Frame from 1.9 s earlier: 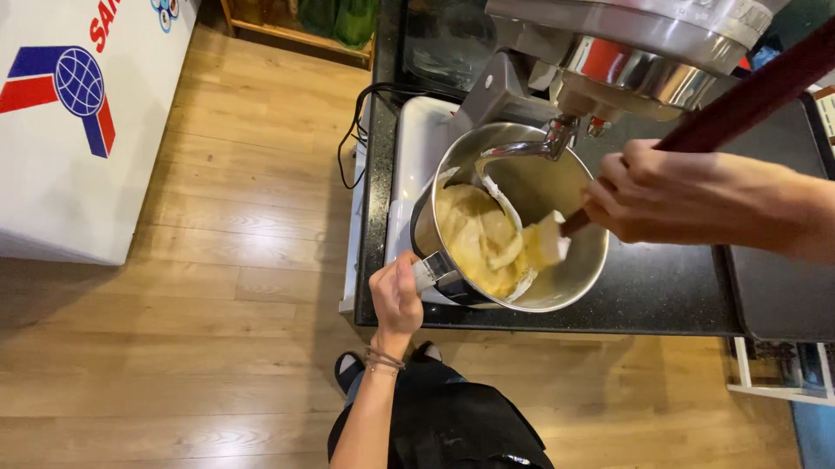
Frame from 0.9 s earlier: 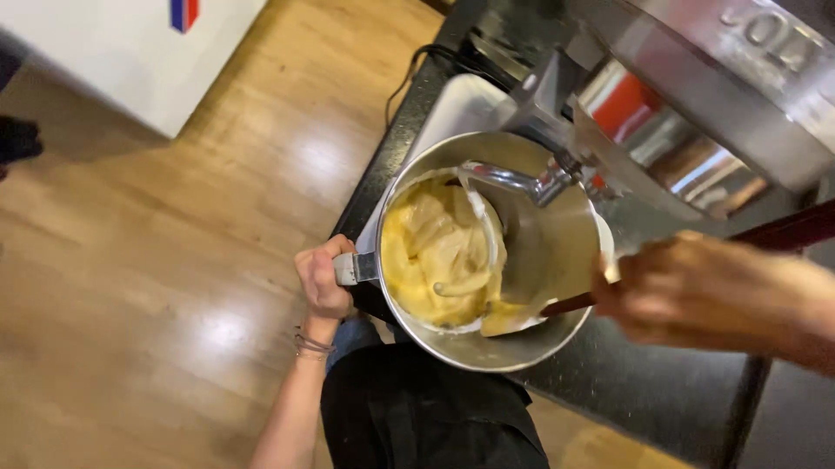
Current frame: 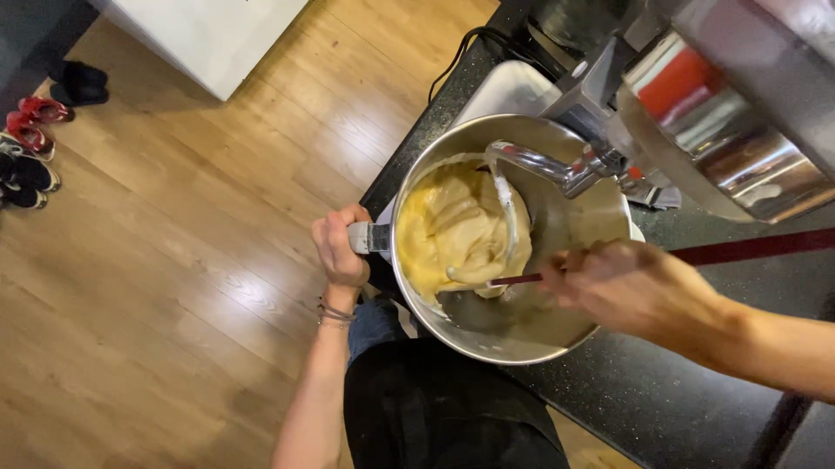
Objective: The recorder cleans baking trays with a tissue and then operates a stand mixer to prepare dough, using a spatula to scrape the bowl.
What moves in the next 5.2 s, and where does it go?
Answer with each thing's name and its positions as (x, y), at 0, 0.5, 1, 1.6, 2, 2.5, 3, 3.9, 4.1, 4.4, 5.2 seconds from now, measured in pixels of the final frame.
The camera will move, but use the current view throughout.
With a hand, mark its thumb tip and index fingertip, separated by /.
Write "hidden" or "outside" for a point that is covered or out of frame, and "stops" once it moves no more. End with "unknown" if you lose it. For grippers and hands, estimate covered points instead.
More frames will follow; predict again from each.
white spatula with long dark red handle: (659, 259) (651, 289) (648, 338) (603, 362) (595, 361) (578, 313) (570, 308) (565, 305) (479, 311) (568, 420) (717, 423)
left hand: (334, 217)/(367, 234) (346, 217)/(372, 243) (352, 219)/(373, 241) (360, 216)/(375, 239) (360, 214)/(377, 237) (359, 218)/(373, 240) (361, 217)/(373, 236) (365, 214)/(375, 235) (366, 214)/(377, 235) (366, 215)/(385, 224) (359, 205)/(378, 227)
right hand: (590, 286)/(565, 264) (616, 309)/(583, 276) (621, 355)/(592, 322) (535, 341)/(552, 362) (490, 297)/(503, 324) (476, 245)/(464, 268) (484, 226)/(463, 238) (508, 210)/(478, 196) (486, 223)/(470, 214) (510, 285)/(478, 280) (625, 340)/(586, 333)

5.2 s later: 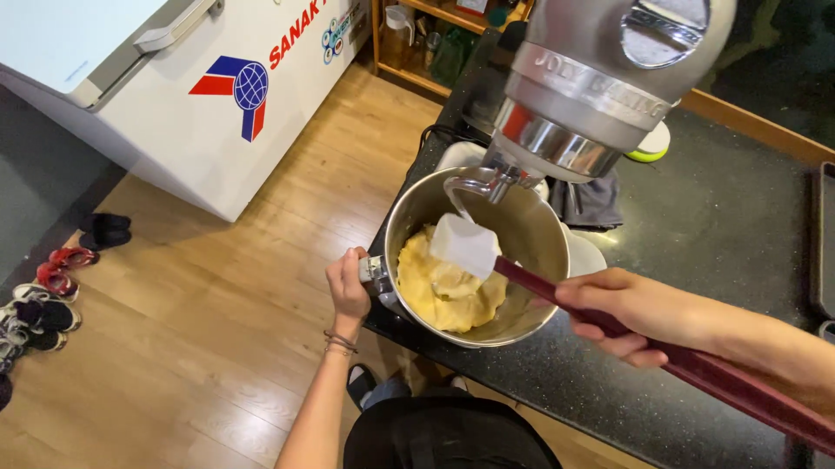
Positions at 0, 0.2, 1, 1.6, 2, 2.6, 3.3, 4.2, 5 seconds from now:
white spatula with long dark red handle: (639, 341) (645, 324) (703, 347) (647, 246) (674, 257) (632, 298) (651, 304) (741, 357) (602, 293)
steel mixing bowl with dough: (478, 257) (477, 258) (471, 261) (469, 266) (471, 267) (467, 264) (469, 266) (493, 279) (493, 279)
silver stand mixer tilt head: (607, 72) (607, 72) (607, 72) (607, 72) (607, 72) (607, 72) (607, 72) (607, 72) (528, 143)
left hand: (351, 250)/(369, 268) (349, 250)/(368, 270) (358, 256)/(373, 274) (356, 259)/(374, 274) (349, 258)/(367, 274) (352, 256)/(367, 275) (348, 259)/(364, 284) (526, 120)/(520, 56) (514, 337)/(509, 334)
right hand: (557, 295)/(536, 305) (545, 281)/(534, 294) (698, 364)/(697, 352) (685, 253)/(627, 222) (685, 274)/(641, 231) (603, 297)/(605, 287) (556, 271)/(558, 257) (707, 354)/(710, 341) (588, 269)/(622, 256)

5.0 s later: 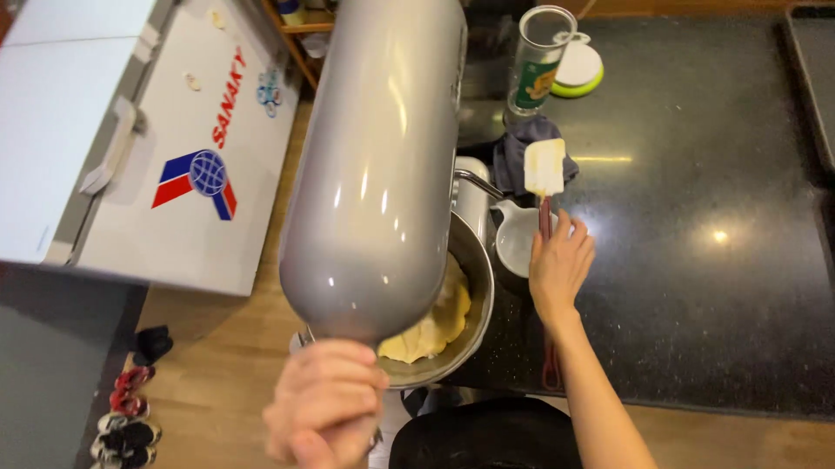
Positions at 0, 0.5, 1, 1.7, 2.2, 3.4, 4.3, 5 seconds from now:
white spatula with long dark red handle: (548, 261) (520, 257) stops
steel mixing bowl with dough: (407, 306) (407, 306) (407, 306) (407, 306) (386, 305) (389, 290) (374, 300) (377, 297)
silver stand mixer tilt head: (376, 163) (377, 174) (363, 179) (367, 174) (370, 201) stops
left hand: (358, 399)/(360, 393) (382, 386)/(372, 400) (364, 383)/(357, 390) (290, 412)/(355, 385) (271, 308)/(291, 303) (289, 304)/(308, 324) stops
right hand: (537, 235)/(563, 209) (481, 131)/(490, 156) (514, 102)/(476, 129) (462, 176)/(469, 182) (470, 197)/(465, 190) (463, 260)/(473, 241) (453, 239)/(469, 214) (459, 243)/(461, 230)

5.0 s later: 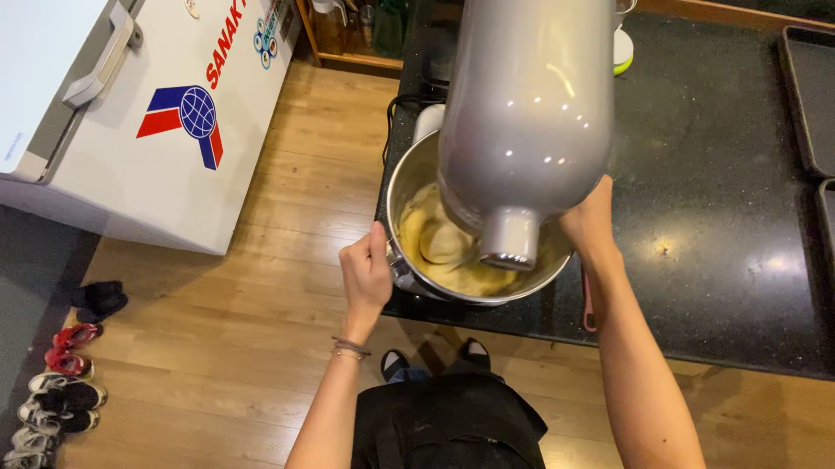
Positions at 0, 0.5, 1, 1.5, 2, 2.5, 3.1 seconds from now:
right hand: (547, 182)/(549, 171) (559, 157)/(555, 149) (563, 150)/(546, 159) (535, 137)/(526, 125) (535, 134)/(525, 124) (545, 187)/(534, 173) (552, 185)/(540, 172)

